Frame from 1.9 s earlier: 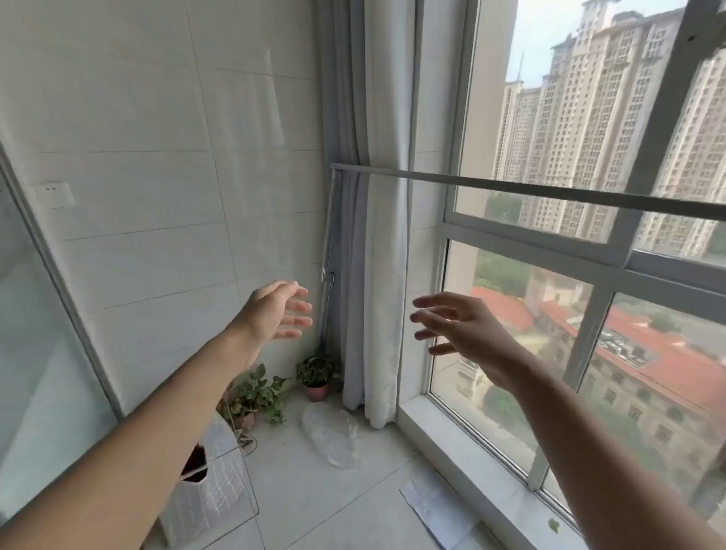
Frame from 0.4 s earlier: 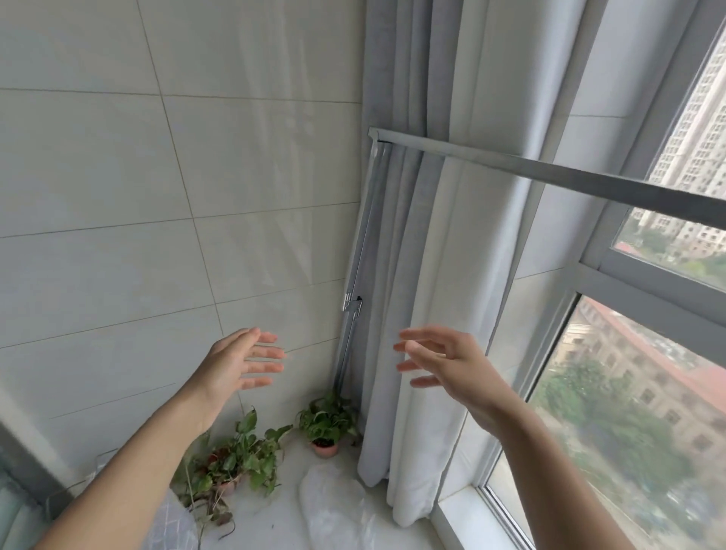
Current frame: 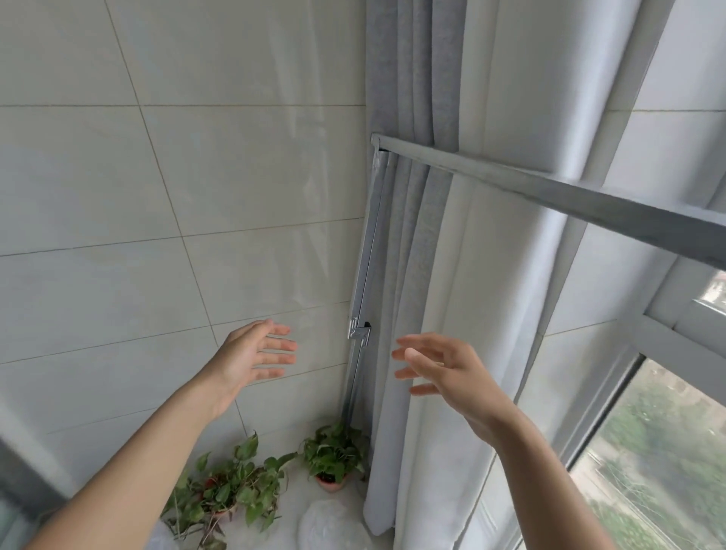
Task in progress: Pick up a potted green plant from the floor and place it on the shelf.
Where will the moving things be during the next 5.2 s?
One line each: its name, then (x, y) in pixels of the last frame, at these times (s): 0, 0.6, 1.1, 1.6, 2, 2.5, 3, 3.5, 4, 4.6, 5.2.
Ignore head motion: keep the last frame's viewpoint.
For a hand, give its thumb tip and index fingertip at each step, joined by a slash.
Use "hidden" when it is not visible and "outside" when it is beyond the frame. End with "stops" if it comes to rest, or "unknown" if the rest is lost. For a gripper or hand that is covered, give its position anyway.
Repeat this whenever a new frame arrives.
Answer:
leafy green plant in a red pot: (332, 460) (332, 460) (332, 460) (332, 460) (332, 460) (332, 460) (334, 458) (330, 456) (315, 436) (296, 372) (273, 285)
left hand: (271, 321)/(289, 334) (276, 322)/(291, 333) (286, 332)/(297, 341) (289, 392)/(300, 397) (316, 470)/(326, 473) (321, 493)/(323, 493) (326, 482)/(325, 484) (323, 480)/(321, 481) (306, 455)/(304, 453) (282, 393)/(281, 391) (257, 309)/(256, 305)
right hand: (410, 350)/(398, 343) (389, 335)/(381, 332) (360, 335)/(356, 334) (348, 379)/(345, 378) (354, 445)/(350, 442) (351, 487)/(348, 485) (347, 480)/(344, 477) (342, 478)/(341, 475) (326, 449)/(328, 455) (315, 389)/(311, 384) (314, 310)/(300, 326)

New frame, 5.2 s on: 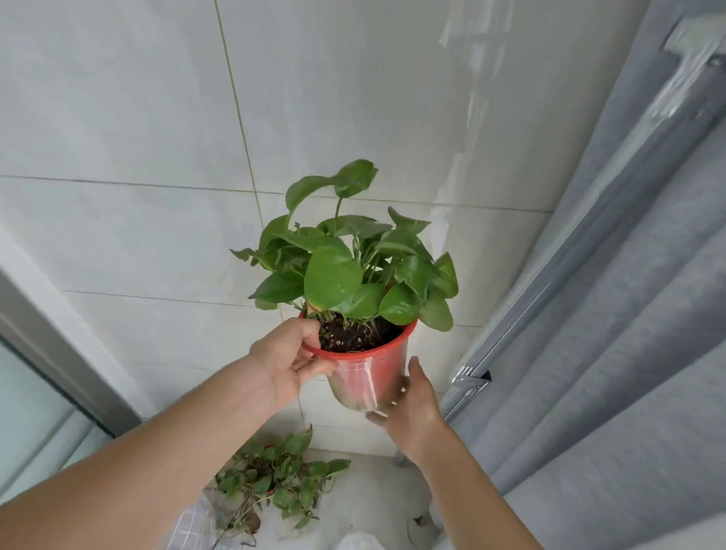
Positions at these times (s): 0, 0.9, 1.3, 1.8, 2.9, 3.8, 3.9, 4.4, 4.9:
leafy green plant in a red pot: (357, 303) (364, 169) (382, 91) (361, 1) outside hidden hidden hidden hidden
left hand: (321, 350)/(320, 343) (300, 208)/(301, 213) (250, 165)/(285, 195) (275, 113)/(330, 128) outside unknown
right hand: (411, 358)/(384, 368) (403, 246)/(368, 248) (393, 188)/(357, 187) (360, 120)/(323, 130) outside unknown

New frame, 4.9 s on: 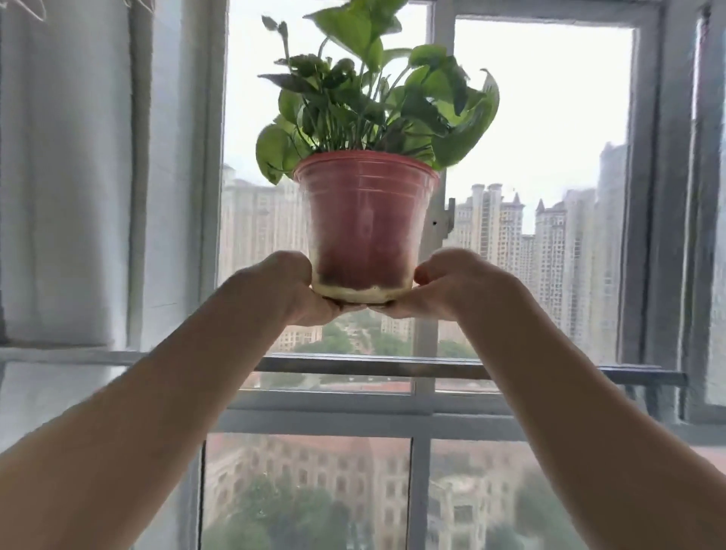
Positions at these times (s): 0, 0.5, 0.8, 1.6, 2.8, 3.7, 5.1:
leafy green plant in a red pot: (368, 154) (608, 150) (722, 161) outside outside outside hidden
left hand: (313, 280)/(355, 283) (545, 278)/(582, 274) (653, 296)/(708, 273) outside outside outside unknown
right hand: (408, 280)/(381, 262) (674, 277)/(630, 269) outside outside outside unknown

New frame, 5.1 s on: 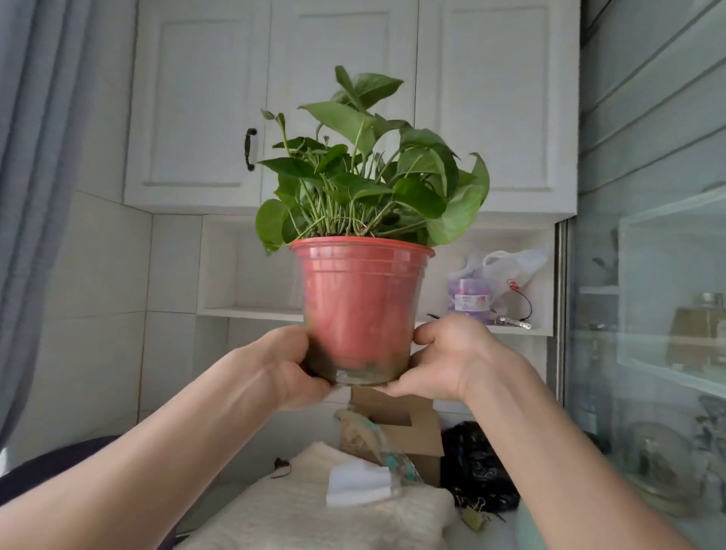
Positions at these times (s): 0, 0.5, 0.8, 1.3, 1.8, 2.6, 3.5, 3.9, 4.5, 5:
leafy green plant in a red pot: (365, 236) (397, 249) (377, 242) (310, 246) (267, 268) (292, 257) (294, 262) (292, 262) (266, 262) (253, 261)
left hand: (331, 356)/(346, 334) (360, 349)/(368, 334) (352, 334)/(366, 321) (289, 327)/(305, 313) (253, 333)/(271, 326) (286, 288)/(288, 298) (305, 290)/(284, 285) (302, 295)/(276, 287) (276, 294)/(247, 287) (262, 293)/(232, 287)
right hand: (410, 348)/(388, 355) (427, 338)/(403, 337) (410, 315)/(385, 322) (336, 303)/(314, 305) (266, 323)/(272, 312) (290, 296)/(299, 290) (290, 310)/(305, 292) (291, 320)/(302, 290) (293, 323)/(305, 294) (294, 322)/(300, 298)

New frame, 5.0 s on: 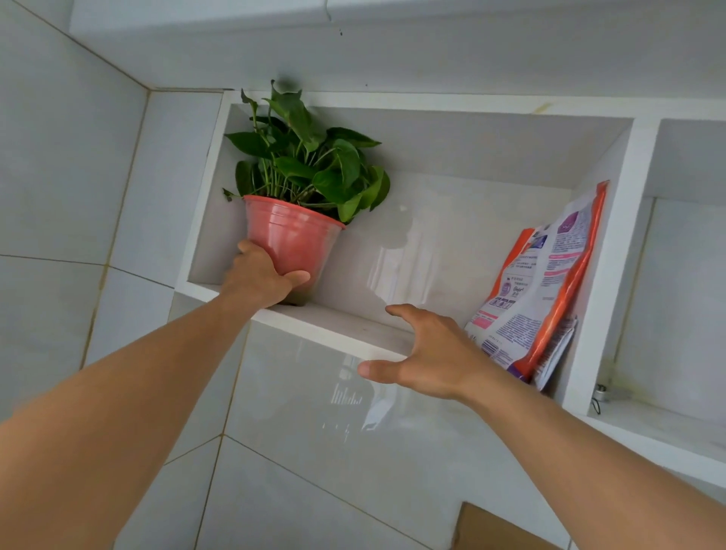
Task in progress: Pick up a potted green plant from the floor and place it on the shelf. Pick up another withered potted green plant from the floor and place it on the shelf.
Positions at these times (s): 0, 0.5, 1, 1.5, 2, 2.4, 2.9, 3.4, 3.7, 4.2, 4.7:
left hand: (308, 276)/(255, 252) (303, 277)/(241, 250) (304, 282)/(245, 254) (259, 309)/(240, 263) (192, 357)/(233, 283) outside/(269, 306) unknown
right hand: (359, 367)/(384, 301) (363, 364)/(379, 298) (363, 364)/(377, 298) (370, 380)/(385, 312) (416, 451)/(434, 324) outside/(618, 414) unknown

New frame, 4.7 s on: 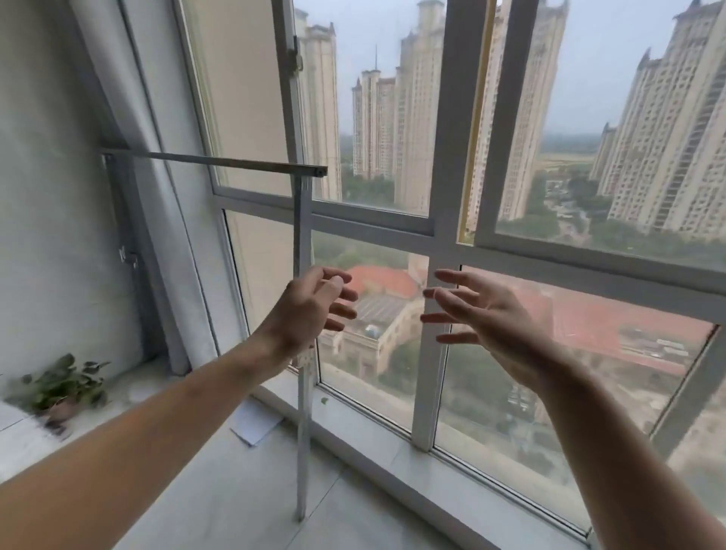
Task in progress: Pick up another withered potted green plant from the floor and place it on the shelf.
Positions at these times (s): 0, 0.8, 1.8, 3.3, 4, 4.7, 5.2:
left hand: (333, 278)/(349, 281) (73, 290)/(96, 291) outside/(15, 249) outside/(4, 239) (10, 231)/(18, 234) outside outside
right hand: (435, 292)/(431, 272) (190, 271)/(183, 264) (99, 229)/(94, 226) (70, 218)/(66, 218) (76, 213)/(72, 215) (23, 228)/(19, 230) (22, 250)/(19, 252)

